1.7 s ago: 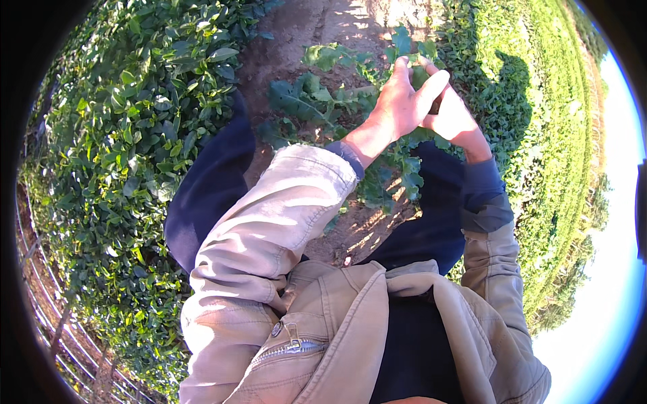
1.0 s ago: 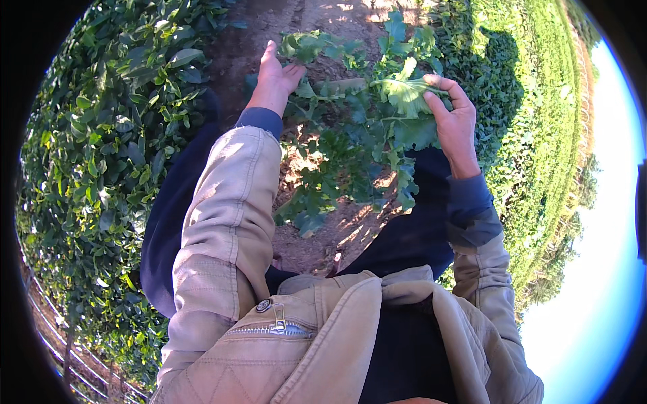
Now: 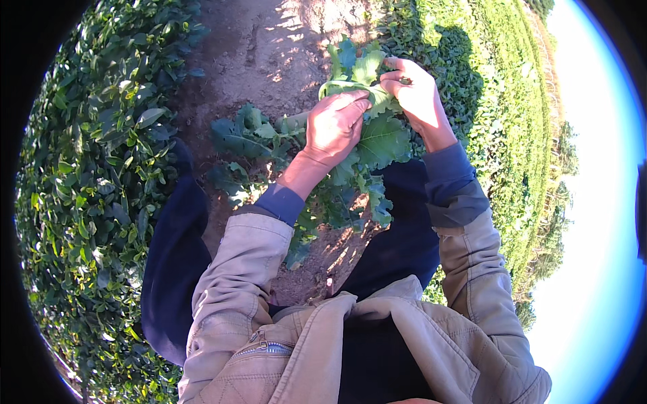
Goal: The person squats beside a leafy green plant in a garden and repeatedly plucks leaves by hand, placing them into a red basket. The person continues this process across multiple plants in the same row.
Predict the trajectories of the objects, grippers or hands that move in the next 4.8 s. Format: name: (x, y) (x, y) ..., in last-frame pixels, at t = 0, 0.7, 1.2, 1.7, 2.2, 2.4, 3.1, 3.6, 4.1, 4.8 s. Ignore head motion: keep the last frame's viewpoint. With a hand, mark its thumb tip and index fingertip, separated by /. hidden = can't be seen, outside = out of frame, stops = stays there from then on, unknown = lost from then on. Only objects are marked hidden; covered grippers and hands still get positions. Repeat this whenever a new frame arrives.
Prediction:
left hand: (361, 112)/(369, 103) (372, 128)/(381, 111) (261, 108)/(263, 95) (245, 138)/(248, 128) (236, 165)/(242, 151) (236, 160)/(236, 150) (252, 155)/(252, 151) (249, 175)/(247, 165) (282, 159)/(276, 149) (318, 160)/(306, 124)
right hand: (381, 80)/(385, 60) (407, 81)/(410, 69) (398, 71)/(397, 58) (370, 97)/(358, 80) (311, 104)/(320, 69) (327, 99)/(342, 72) (280, 166)/(287, 130) (287, 128)/(284, 120) (281, 181)/(302, 130) (377, 99)/(367, 96)

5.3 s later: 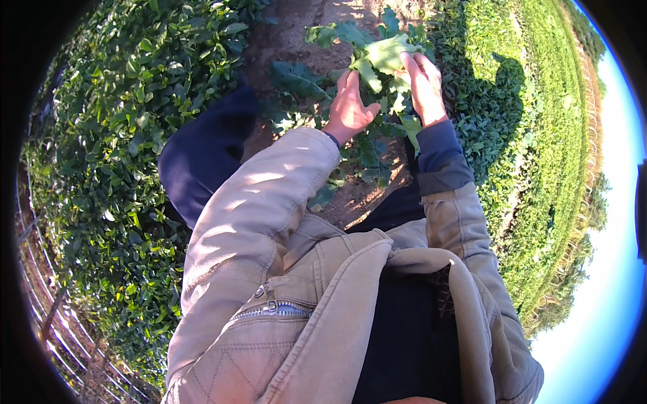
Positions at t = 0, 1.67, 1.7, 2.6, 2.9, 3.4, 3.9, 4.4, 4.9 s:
red folding stool: hidden hidden hidden hidden hidden (328, 256) (439, 207) (513, 168) outside
left hand: (374, 105)/(357, 70) (496, 205)/(510, 158) (487, 194)/(500, 152) (409, 110)/(406, 89) (382, 54)/(375, 38) (359, 40)/(359, 38) (344, 85)/(341, 86) (492, 43)/(479, 42) outside
right hand: (399, 55)/(397, 50) (520, 175)/(503, 144) (514, 181)/(493, 150) (467, 254)/(467, 242) (387, 251)/(385, 242) (407, 220)/(407, 219) (447, 268)/(445, 268) (520, 170)/(522, 174) outside

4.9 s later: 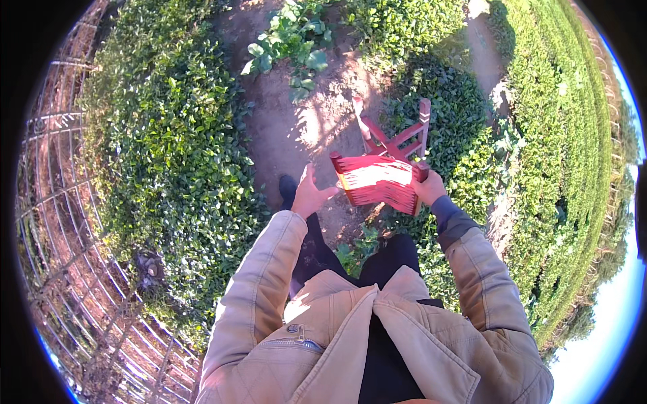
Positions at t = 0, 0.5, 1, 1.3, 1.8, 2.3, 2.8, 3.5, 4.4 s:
red folding stool: (382, 170) (306, 124) (314, 131) (303, 126) (301, 135) (289, 122) stops
left hand: (336, 189)/(314, 166) (285, 111)/(279, 108) (293, 122)/(286, 123) (282, 115)/(277, 115) (272, 134)/(274, 136) (277, 94)/(277, 91) (263, 43)/(263, 44) (261, 64)/(261, 48) (258, 69)/(249, 57)
right hand: (408, 180)/(414, 175) (326, 105)/(316, 105) (330, 122)/(334, 126) (328, 114)/(336, 111) (328, 124)/(331, 129) (305, 108)/(306, 108) (318, 43)/(327, 42) (289, 31)/(288, 21) (297, 35)/(295, 33)

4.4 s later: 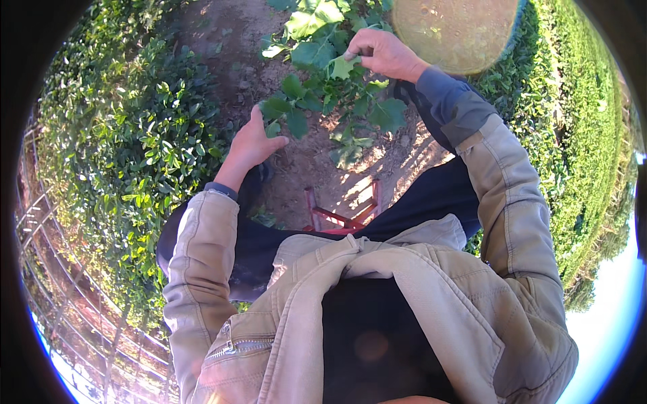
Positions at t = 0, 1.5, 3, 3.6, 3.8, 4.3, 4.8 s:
left hand: (283, 141)/(257, 106) (298, 100)/(296, 102) (350, 120)/(334, 86) (304, 74)/(301, 80) (300, 75)/(296, 79) (335, 100)/(334, 99) (329, 128)/(324, 119)
right hand: (354, 63)/(348, 57) (387, 67)/(385, 62) (344, 86)/(346, 92) (376, 112)/(378, 111) (367, 121)/(370, 115) (355, 135)/(352, 128) (342, 147)/(338, 146)

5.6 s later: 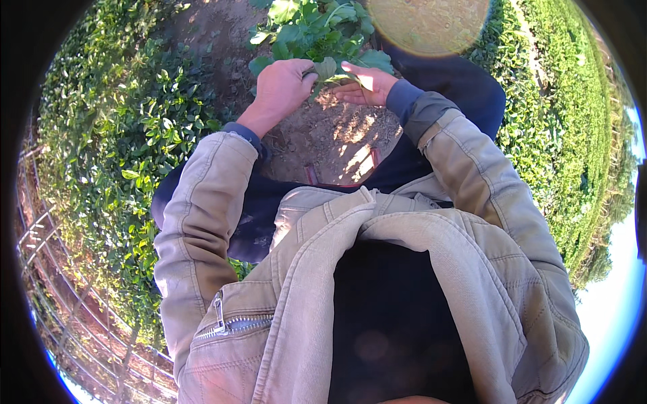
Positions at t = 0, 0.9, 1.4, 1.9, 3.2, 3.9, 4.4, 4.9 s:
left hand: (315, 81)/(310, 70) (294, 45)/(292, 46) (302, 68)/(296, 68) (323, 53)/(320, 40) (275, 1)/outside (306, 11)/(306, 1) (314, 20)/outside (338, 67)/(333, 33)
right hand: (343, 66)/(338, 80) (321, 72)/(320, 60) (357, 29)/(353, 31) (350, 6)/(340, 9) (328, 33)/(331, 1) outside (375, 46)/(363, 38) (327, 10)/outside

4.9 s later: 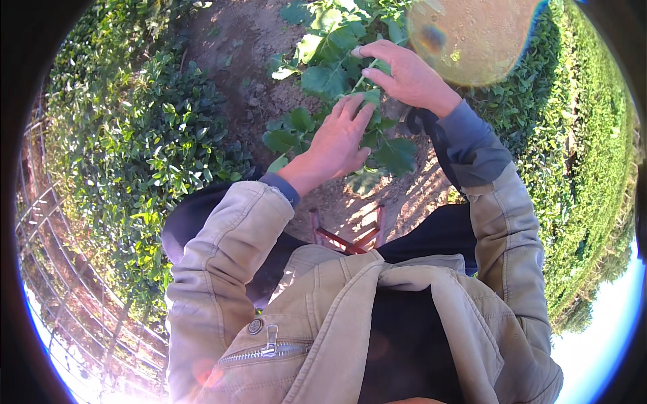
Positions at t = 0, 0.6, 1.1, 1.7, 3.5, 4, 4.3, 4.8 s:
left hand: (364, 148)/(370, 105) (327, 175)/(334, 142) (319, 167)/(321, 144) (327, 137)/(306, 96) (318, 32)/(295, 28) (379, 67)/(383, 49) (365, 25)/(358, 10) (333, 44)/(317, 29)
right hand: (370, 74)/(361, 55) (327, 86)/(306, 67) (363, 45)/(357, 41) (432, 29)/(420, 27) (454, 30)/(456, 30) (433, 20)/(434, 15) (445, 10)/(451, 2) (416, 50)/(410, 33)

